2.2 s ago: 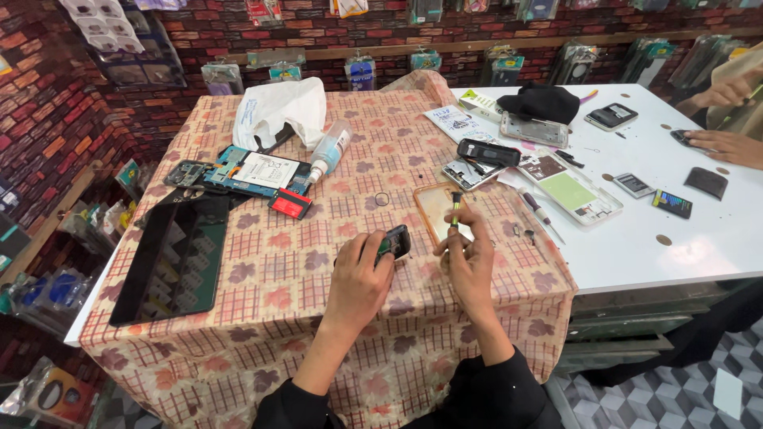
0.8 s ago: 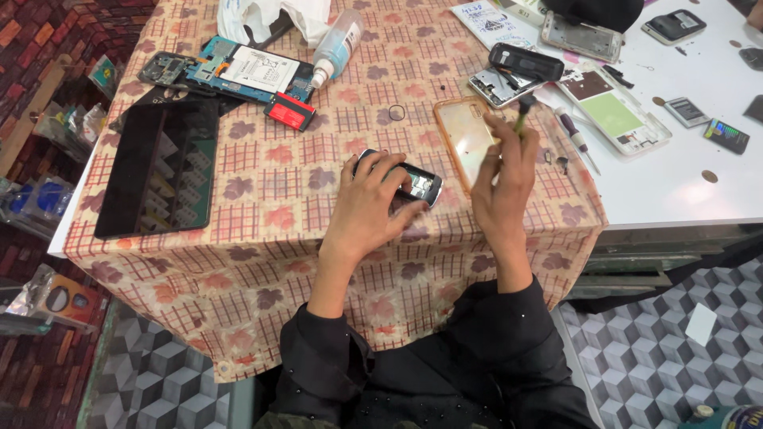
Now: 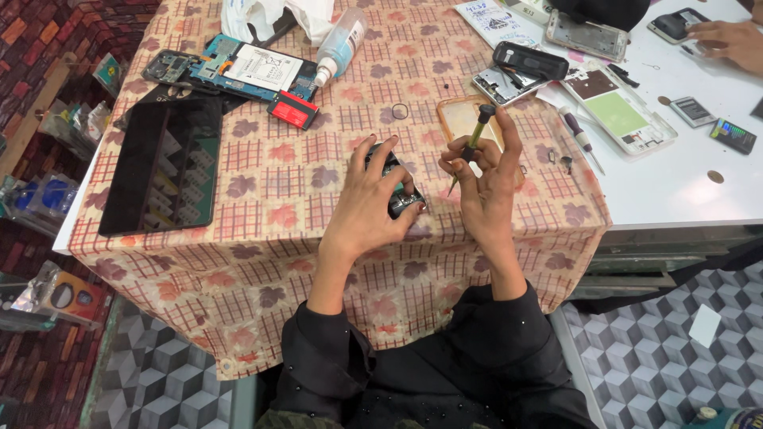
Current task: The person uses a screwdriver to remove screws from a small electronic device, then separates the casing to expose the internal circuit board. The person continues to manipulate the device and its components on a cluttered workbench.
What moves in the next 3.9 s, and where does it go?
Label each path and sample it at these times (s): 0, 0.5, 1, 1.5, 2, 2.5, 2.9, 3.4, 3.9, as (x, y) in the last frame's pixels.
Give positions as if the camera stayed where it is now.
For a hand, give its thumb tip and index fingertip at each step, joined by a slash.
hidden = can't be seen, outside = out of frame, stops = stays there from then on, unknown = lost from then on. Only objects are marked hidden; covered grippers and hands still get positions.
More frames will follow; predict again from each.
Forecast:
small black phone with open back: (395, 181) (418, 178) stops
green and black screwdriver: (471, 145) (469, 153) (466, 174) (458, 175) (436, 175) (439, 172) (444, 172) (440, 173) (437, 176)
left hand: (416, 209)/(402, 192) (404, 207)/(409, 198) stops
right hand: (456, 161)/(501, 113) (460, 167)/(506, 122) (448, 187)/(502, 150) (436, 190)/(484, 154) (421, 191)/(450, 145) (425, 188)/(455, 143) (433, 180)/(468, 143) (439, 180)/(468, 146) (433, 188)/(461, 149)

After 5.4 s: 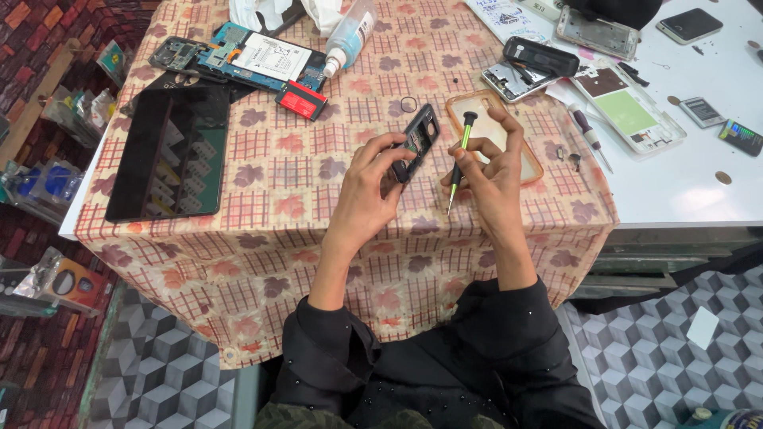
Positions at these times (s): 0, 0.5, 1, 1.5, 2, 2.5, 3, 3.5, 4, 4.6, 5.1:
small black phone with open back: (415, 142) (432, 136) (424, 130) (409, 138) (392, 139) (394, 140) (387, 159) (403, 172) (410, 174) stops
green and black screwdriver: (460, 157) (456, 157) (457, 157) (451, 157) (427, 152) (438, 151) (448, 149) (507, 138) (554, 129) (487, 136) (486, 137)
left hand: (398, 185)/(410, 156) (400, 190)/(432, 166) (394, 187)/(428, 161) (389, 172)/(400, 148) (369, 165)/(376, 143) (397, 175)/(383, 157) (370, 178)/(372, 161) (420, 191)/(405, 178) (413, 192)/(409, 187) (418, 192)/(411, 179) (419, 192)/(413, 180)
right hand: (459, 151)/(493, 111) (452, 153)/(478, 119) (453, 153)/(477, 119) (429, 181)/(428, 167) (405, 186)/(411, 175) (417, 182)/(420, 174) (420, 176)/(430, 170) (476, 153)/(481, 151) (534, 139)/(534, 108) (465, 152)/(520, 106) (466, 155)/(523, 104)

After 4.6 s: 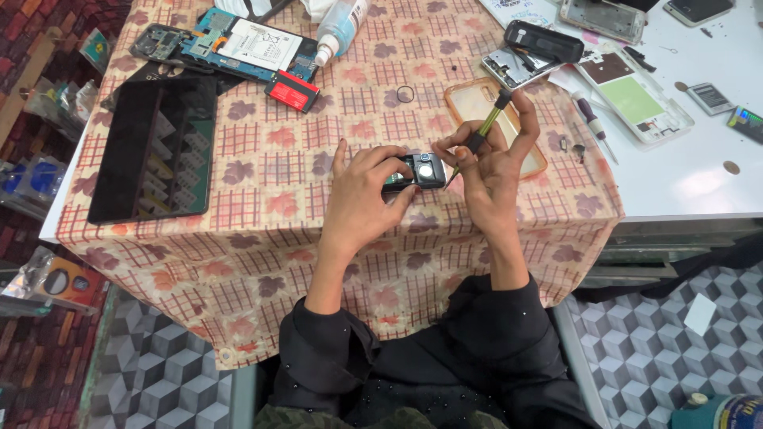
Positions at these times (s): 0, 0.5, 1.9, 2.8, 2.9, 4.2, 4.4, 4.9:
small black phone with open back: (404, 173) (403, 173) (399, 171) (398, 173) (397, 174) (396, 174) (397, 174) (384, 164)
green and black screwdriver: (483, 132) (482, 134) (454, 171) (450, 165) (447, 161) (455, 163) (455, 163) (494, 145)
left hand: (411, 192)/(404, 179) (412, 192)/(406, 179) (411, 199)/(403, 153) (410, 198)/(401, 155) (409, 198)/(401, 154) (409, 200)/(401, 154) (409, 199)/(400, 154) (408, 196)/(413, 160)
right hand: (460, 150)/(517, 100) (461, 153)/(521, 99) (441, 176)/(451, 164) (434, 170)/(443, 160) (431, 168)/(440, 160) (436, 169)/(447, 160) (438, 169)/(448, 160) (491, 139)/(502, 132)

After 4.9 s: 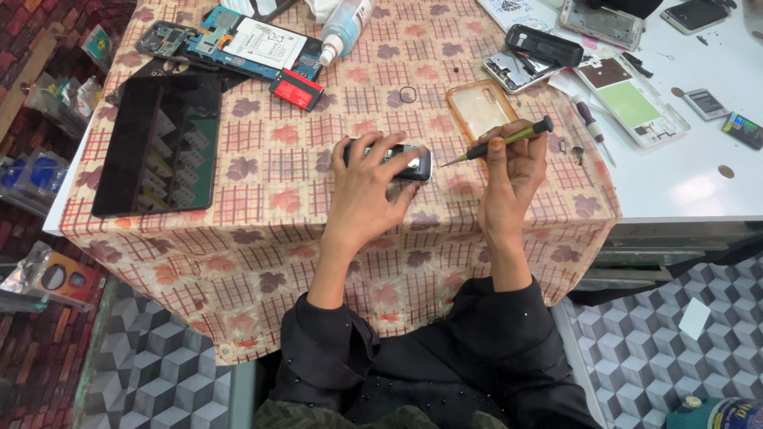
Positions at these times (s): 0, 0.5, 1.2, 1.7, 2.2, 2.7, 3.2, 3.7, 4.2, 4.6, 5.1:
green and black screwdriver: (498, 143) (496, 144) (483, 148) (473, 148) (464, 137) (447, 139) (458, 143) stops
left hand: (411, 193)/(417, 157) (412, 184)/(393, 166) (412, 182)/(394, 167) (415, 182)/(412, 153) (413, 181)/(410, 163) stops
right hand: (495, 136)/(506, 129) (489, 138)/(499, 133) (467, 150)/(483, 135) (454, 158)/(493, 119) (451, 148)/(491, 107) (438, 156)/(461, 116) (444, 162)/(477, 123) (444, 156)/(488, 116) (447, 151)/(488, 115) (446, 149)/(491, 116) (449, 153)/(483, 115)

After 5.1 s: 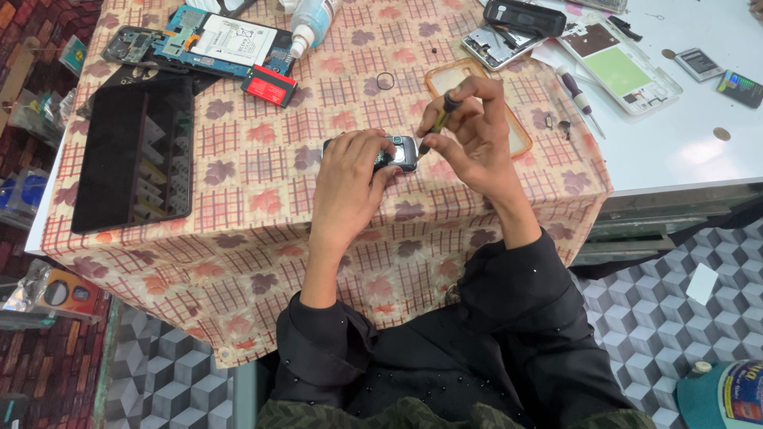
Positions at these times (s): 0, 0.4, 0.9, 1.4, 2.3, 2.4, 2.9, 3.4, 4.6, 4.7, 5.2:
small black phone with open back: (374, 154) (374, 153) (374, 152) (373, 153) (378, 152) (377, 150) (383, 148) (376, 143) (359, 143) stops
green and black screwdriver: (436, 126) (436, 124) (436, 123) (438, 125) (437, 114) (439, 112) (462, 97) (467, 94) (459, 117) (483, 105) (472, 100)
left hand: (395, 168)/(386, 151) (395, 169)/(386, 152) (395, 168)/(385, 150) (396, 167)/(386, 150) (394, 167)/(384, 142) (395, 166)/(381, 131) (363, 160)/(377, 138) (352, 159)/(370, 133) (370, 156)/(350, 128) (366, 157)/(357, 133) (370, 157)/(367, 148)
right hand: (425, 139)/(455, 96) (424, 134)/(454, 94) (437, 135)/(459, 97) (434, 138)/(459, 97) (439, 121)/(462, 77) (441, 117)/(474, 65) (459, 97)/(508, 55) (462, 95)/(510, 58) (443, 118)/(445, 110) (462, 107)/(465, 101) (462, 103)/(464, 63)

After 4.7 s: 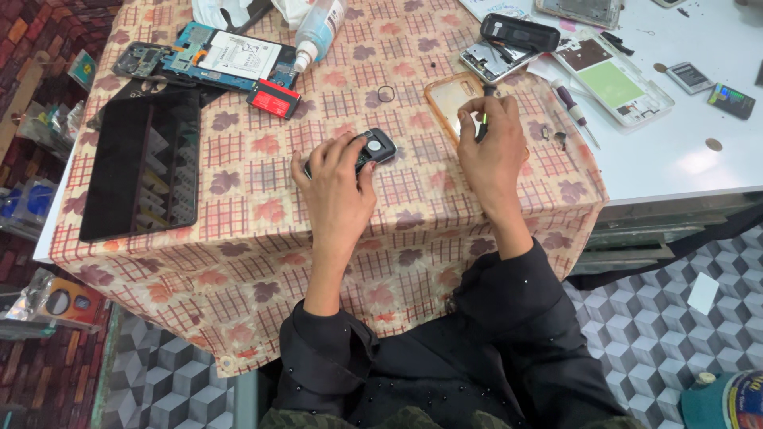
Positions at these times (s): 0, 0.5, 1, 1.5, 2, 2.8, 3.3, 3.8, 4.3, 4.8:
green and black screwdriver: (484, 116) (473, 110) (432, 129) (426, 128) (411, 126) (416, 129) (417, 132) (416, 127) (407, 135) (430, 131)
left hand: (370, 166)/(361, 142) (373, 166)/(371, 157) (372, 172)/(378, 159) (370, 171)/(379, 152) (371, 171)/(378, 149) (371, 170)/(378, 155) (372, 171)/(378, 159) (376, 170)/(379, 155) (393, 185)/(380, 158) (393, 180)/(381, 160)
right hand: (463, 117)/(466, 111) (463, 113)/(465, 75) (422, 134)/(462, 99) (413, 139)/(447, 98) (408, 144)/(421, 95) (418, 147)/(431, 108) (419, 145)/(434, 109) (416, 152)/(434, 104) (408, 153)/(413, 108) (423, 148)/(451, 98)

